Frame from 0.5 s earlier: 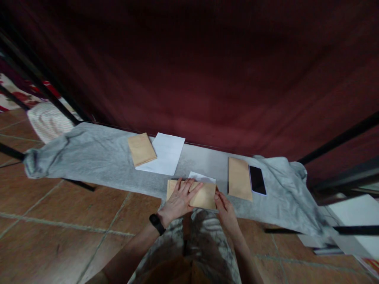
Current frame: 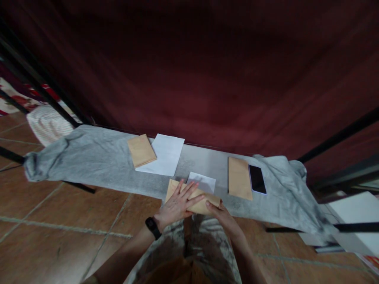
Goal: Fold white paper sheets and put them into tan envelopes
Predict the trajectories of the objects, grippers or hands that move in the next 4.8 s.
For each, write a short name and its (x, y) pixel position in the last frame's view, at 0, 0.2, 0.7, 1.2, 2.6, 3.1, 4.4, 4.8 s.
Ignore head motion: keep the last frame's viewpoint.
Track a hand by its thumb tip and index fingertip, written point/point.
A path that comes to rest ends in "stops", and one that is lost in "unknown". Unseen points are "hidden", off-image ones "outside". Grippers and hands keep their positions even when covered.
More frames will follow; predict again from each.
tan envelope: (193, 198) (198, 198) (195, 194) (177, 182) (173, 185) (182, 187) (188, 188) (193, 183)
folded white paper sheet: (201, 183) (201, 183) (201, 183) (203, 187) (209, 187) (211, 187) hidden hidden
left hand: (191, 211)/(205, 195) (183, 205)/(197, 189) (187, 203)/(203, 189) (176, 193)/(183, 174) (172, 200)/(178, 176) (180, 202)/(186, 176) (184, 201)/(192, 178) (182, 190)/(179, 175)

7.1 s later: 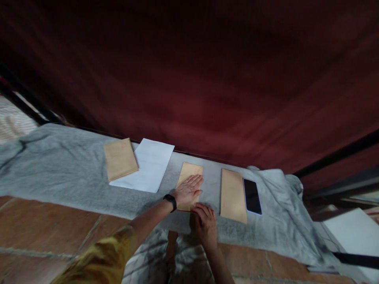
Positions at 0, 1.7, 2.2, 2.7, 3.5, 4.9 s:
left hand: (201, 192)/(204, 181) (195, 216)/(198, 203) (191, 216)/(197, 209) (190, 215)/(197, 209) (188, 212)/(194, 207) (178, 203)/(181, 193)
right hand: (199, 216)/(192, 211) (120, 252)/(118, 253) (192, 192)/(187, 184) (192, 184)/(192, 174) (196, 193)/(194, 184) (197, 210)/(195, 198)

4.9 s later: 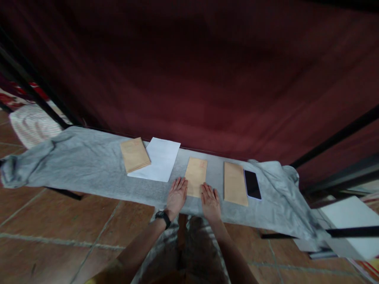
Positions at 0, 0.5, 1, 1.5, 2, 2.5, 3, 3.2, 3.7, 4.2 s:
tan envelope: (195, 177) (196, 176) (197, 177) (196, 177) (195, 177) (196, 176) (205, 173) (198, 177) (195, 179) (195, 176)
left hand: (187, 189)/(189, 182) (205, 180)/(206, 171) (200, 172)/(200, 164) (205, 175)/(206, 168) (189, 190)/(186, 180) (190, 188)/(189, 184) (201, 187)/(197, 179) (195, 189)/(190, 181) (183, 190)/(187, 180) (202, 184)/(203, 175)
right hand: (204, 195)/(202, 186) (203, 195)/(202, 186) (204, 194)/(201, 185) (203, 194)/(201, 185) (204, 194)/(201, 185) (203, 195)/(202, 185) (208, 186)/(200, 184) (206, 189)/(194, 189) (203, 201)/(199, 192) (200, 202)/(198, 192)

